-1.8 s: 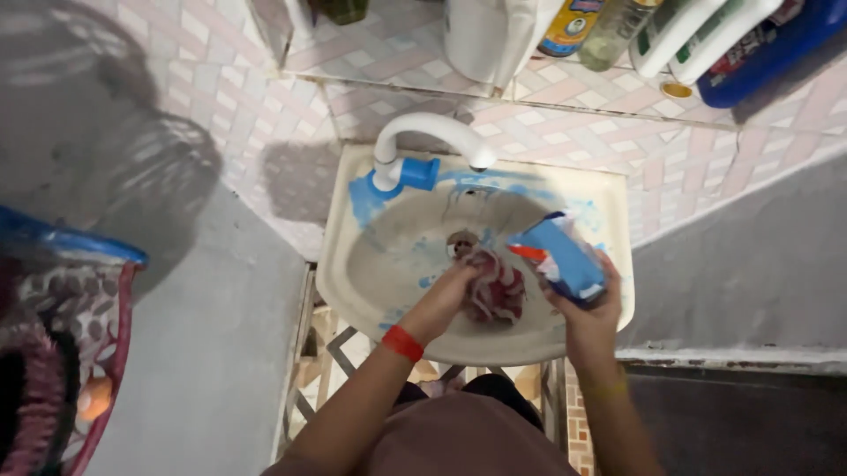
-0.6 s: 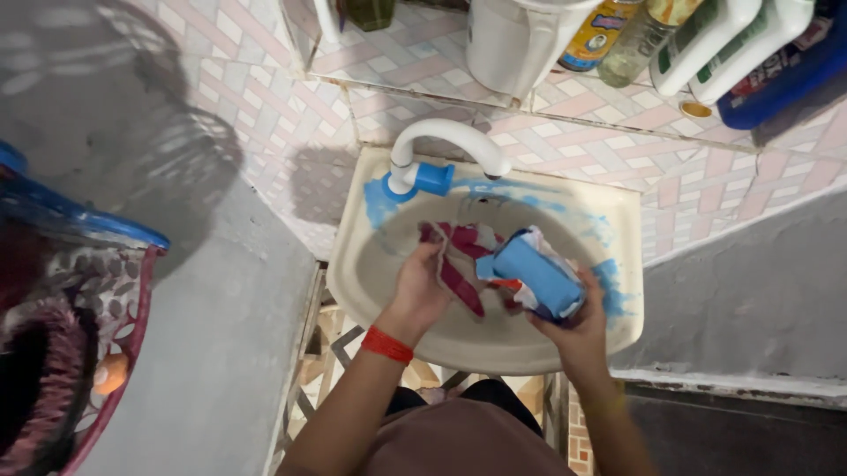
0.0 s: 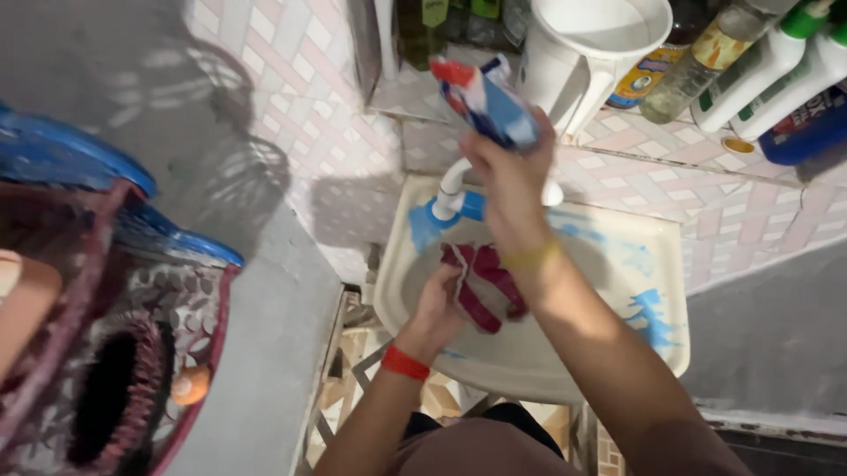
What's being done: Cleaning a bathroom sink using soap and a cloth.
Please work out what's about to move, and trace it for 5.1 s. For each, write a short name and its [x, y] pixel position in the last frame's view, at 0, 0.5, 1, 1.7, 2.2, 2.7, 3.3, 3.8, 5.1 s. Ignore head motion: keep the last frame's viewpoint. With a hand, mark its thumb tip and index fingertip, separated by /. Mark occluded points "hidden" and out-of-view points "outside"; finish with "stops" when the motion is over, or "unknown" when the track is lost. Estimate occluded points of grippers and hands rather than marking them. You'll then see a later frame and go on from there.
blue soap bar in torn wrapper: [490, 106] [488, 62] [489, 49] stops
maroon and white striped cloth: [483, 282] [459, 279] [566, 174] [569, 14] [599, 41] [607, 44] outside outside [685, 191]
left hand: [459, 268]/[478, 253] [437, 262]/[461, 250] [538, 138]/[554, 98] [578, 34]/[575, 30] [585, 40]/[576, 5] [595, 41]/outside outside outside [697, 177]/[705, 130]
right hand: [474, 142]/[528, 107] [462, 92]/[538, 101] [573, 207]/[579, 170] [575, 52]/[569, 39] [578, 48]/[574, 28] [583, 37]/[575, 20] outside outside [723, 156]/[689, 144]

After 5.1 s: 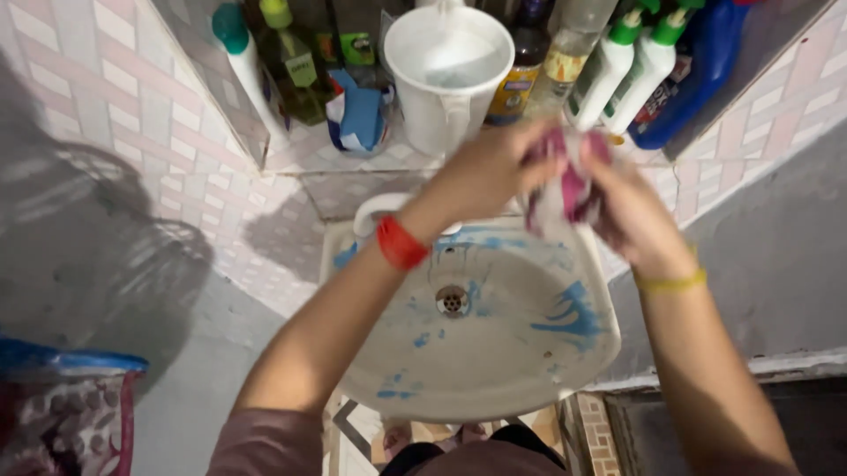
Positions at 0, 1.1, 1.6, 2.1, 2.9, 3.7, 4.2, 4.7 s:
maroon and white striped cloth: [562, 181] [429, 330] [428, 316] [404, 342] [428, 362] [395, 367] [411, 364] [357, 297]
left hand: [564, 168]/[562, 121] [344, 305]/[346, 290] [324, 306]/[310, 288] [317, 309]/[311, 291] [280, 330]/[285, 314] [282, 314]/[287, 302] [316, 308]/[309, 295] [294, 313]/[291, 297]
right hand: [583, 142]/[556, 136] [418, 335]/[417, 312] [435, 356]/[429, 340] [418, 376]/[416, 369] [437, 394]/[412, 372] [401, 388]/[394, 371] [422, 378]/[393, 365] [341, 340]/[338, 302]

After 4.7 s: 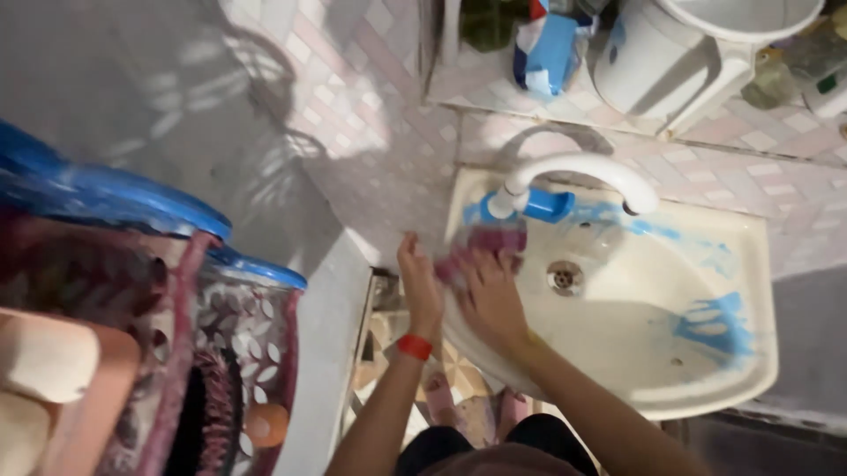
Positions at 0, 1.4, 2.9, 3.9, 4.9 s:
maroon and white striped cloth: [484, 251] [483, 212] [479, 308] [568, 281] [511, 326]
left hand: [420, 249]/[414, 231] [407, 256]/[405, 232] [381, 256]/[403, 231] [493, 280]/[483, 227] [511, 284]/[494, 236]
right hand: [457, 289]/[464, 250] [442, 214]/[456, 185] [461, 361]/[443, 340] [542, 275]/[559, 248] [496, 359]/[498, 337]

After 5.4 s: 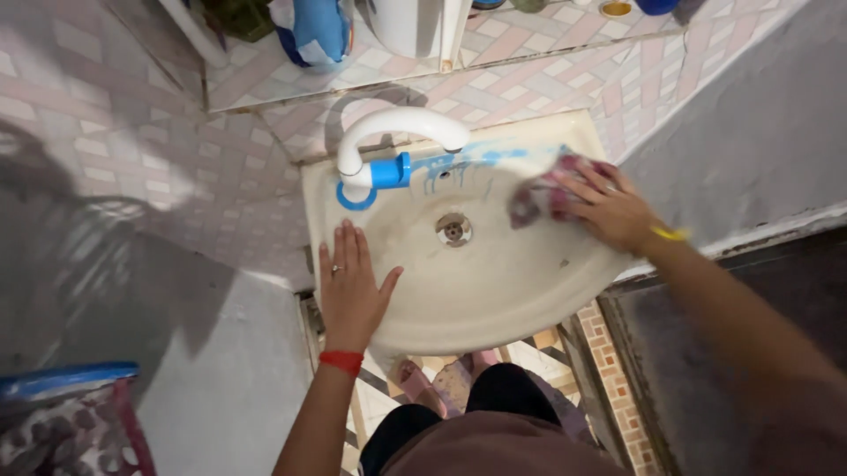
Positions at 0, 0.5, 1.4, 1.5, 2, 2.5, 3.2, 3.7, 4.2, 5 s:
maroon and white striped cloth: [559, 193] [535, 191] [490, 262] [499, 234] [453, 215] [448, 195] [558, 151] [526, 139] [504, 144] [491, 170]
left hand: [400, 268]/[356, 228] [393, 269]/[352, 231] [402, 182]/[400, 160] [402, 184]/[402, 166] [403, 179]/[394, 152] [403, 201]/[390, 158] [417, 226]/[425, 197] [327, 250]/[300, 222] [336, 244]/[292, 221] [403, 164]/[319, 171]
right hand: [584, 222]/[560, 206] [563, 213]/[542, 207] [492, 289]/[472, 278] [498, 271]/[481, 252] [456, 186]/[420, 205] [455, 150]/[434, 162] [502, 157]/[520, 125] [477, 171]/[484, 147] [480, 186]/[466, 178] [480, 206]/[455, 197]

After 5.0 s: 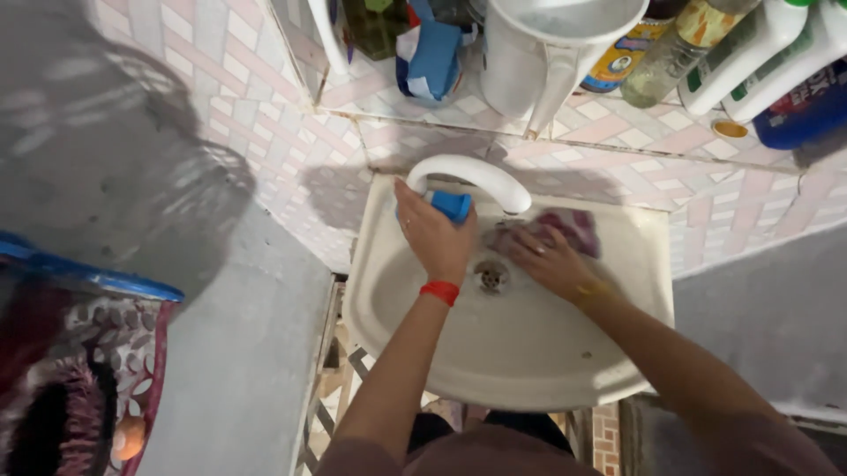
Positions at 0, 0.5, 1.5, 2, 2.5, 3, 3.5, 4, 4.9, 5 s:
maroon and white striped cloth: [553, 234] [541, 222] [464, 274] [435, 274] [441, 277] [604, 326] [512, 359] [602, 226] [635, 238] [644, 273]
left hand: [472, 201]/[397, 180] [401, 258]/[356, 209] [375, 252]/[364, 214] [375, 260]/[364, 219] [384, 272]/[384, 232] [429, 320]/[414, 274] [437, 326]/[420, 303] [487, 362]/[474, 325] [547, 263]/[565, 221] [529, 260]/[552, 221]
right hand: [529, 263]/[509, 246] [522, 254]/[492, 242] [469, 299]/[454, 284] [434, 300]/[420, 281] [425, 288]/[420, 265] [578, 359]/[577, 335] [514, 390]/[493, 359] [603, 246]/[619, 219] [631, 266]/[644, 235] [632, 312]/[645, 273]

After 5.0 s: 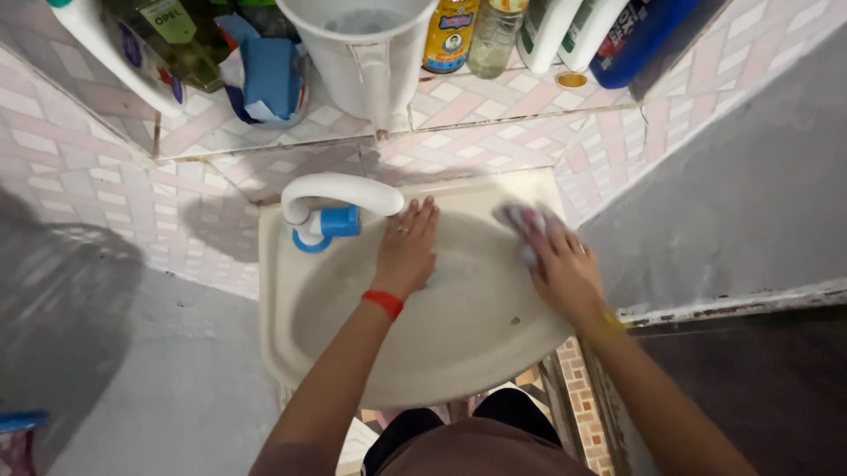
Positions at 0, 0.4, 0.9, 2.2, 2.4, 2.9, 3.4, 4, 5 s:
maroon and white striped cloth: [528, 227] [508, 208] [369, 224] [275, 342] [245, 337] [246, 345] [457, 269] [420, 271] [323, 196]
left hand: [428, 252]/[434, 208] [409, 260]/[416, 242] [305, 277]/[292, 259] [179, 353]/[218, 313] [170, 352]/[214, 313] [189, 362]/[234, 314] [295, 321]/[268, 283] [301, 291]/[288, 257] [264, 208]/[281, 181]
right hand: [532, 267]/[529, 227] [506, 232]/[508, 200] [359, 241]/[355, 212] [281, 376]/[258, 355] [251, 348]/[234, 324] [261, 382]/[229, 366] [452, 309]/[437, 289] [448, 286]/[425, 268] [336, 227]/[314, 187]

